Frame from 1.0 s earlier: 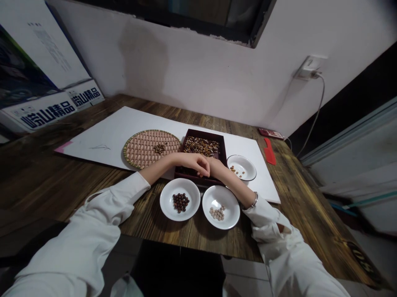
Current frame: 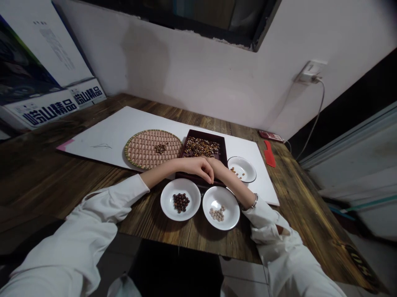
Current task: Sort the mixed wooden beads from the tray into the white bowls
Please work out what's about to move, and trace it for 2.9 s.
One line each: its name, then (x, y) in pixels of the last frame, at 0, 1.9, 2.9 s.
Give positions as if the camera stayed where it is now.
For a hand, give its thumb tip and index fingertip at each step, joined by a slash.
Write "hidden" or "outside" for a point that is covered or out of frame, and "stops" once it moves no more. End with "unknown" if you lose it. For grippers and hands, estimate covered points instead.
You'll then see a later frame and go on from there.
left hand: (212, 183)/(214, 185) (213, 191)/(218, 192) (213, 190)/(219, 192)

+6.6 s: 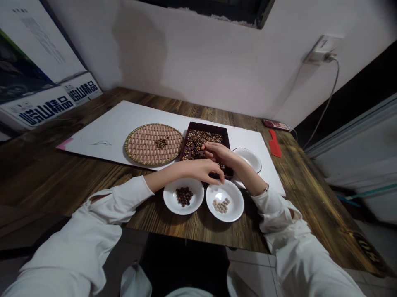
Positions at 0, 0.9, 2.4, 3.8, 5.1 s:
right hand: (203, 145)/(204, 150) (204, 151)/(198, 153) (222, 149)/(219, 150) (224, 146)/(224, 146) (228, 151)/(231, 141)

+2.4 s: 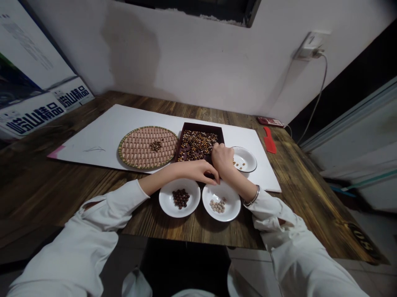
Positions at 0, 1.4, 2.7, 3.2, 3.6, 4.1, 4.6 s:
right hand: (218, 148)/(215, 150) (220, 145)/(220, 145) (223, 151)/(227, 140) (223, 150)/(226, 140) (207, 153)/(212, 139) (203, 156)/(205, 144) (206, 153)/(208, 150)

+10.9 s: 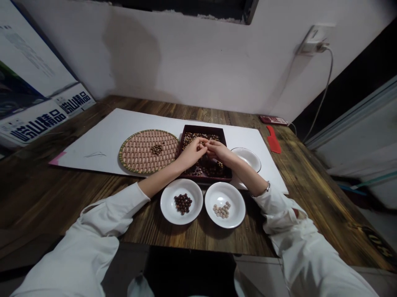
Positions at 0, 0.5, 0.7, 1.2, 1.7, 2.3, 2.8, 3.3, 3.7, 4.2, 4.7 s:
left hand: (207, 148)/(208, 143) (204, 146)/(206, 144) (203, 145)/(205, 144) (204, 142)/(204, 146) (200, 140)/(198, 147) (188, 136)/(188, 131) (185, 137)/(183, 133) (185, 137)/(182, 134) (182, 136)/(177, 134) stops

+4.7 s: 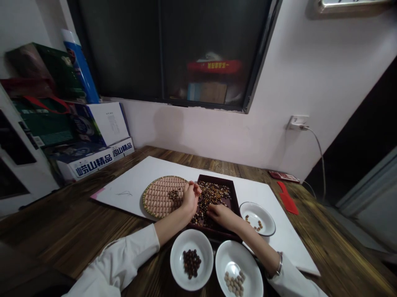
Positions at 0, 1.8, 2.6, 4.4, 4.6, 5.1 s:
left hand: (197, 186)/(193, 184) (215, 162)/(217, 162) (208, 168)/(207, 169) (211, 200)/(213, 196) stops

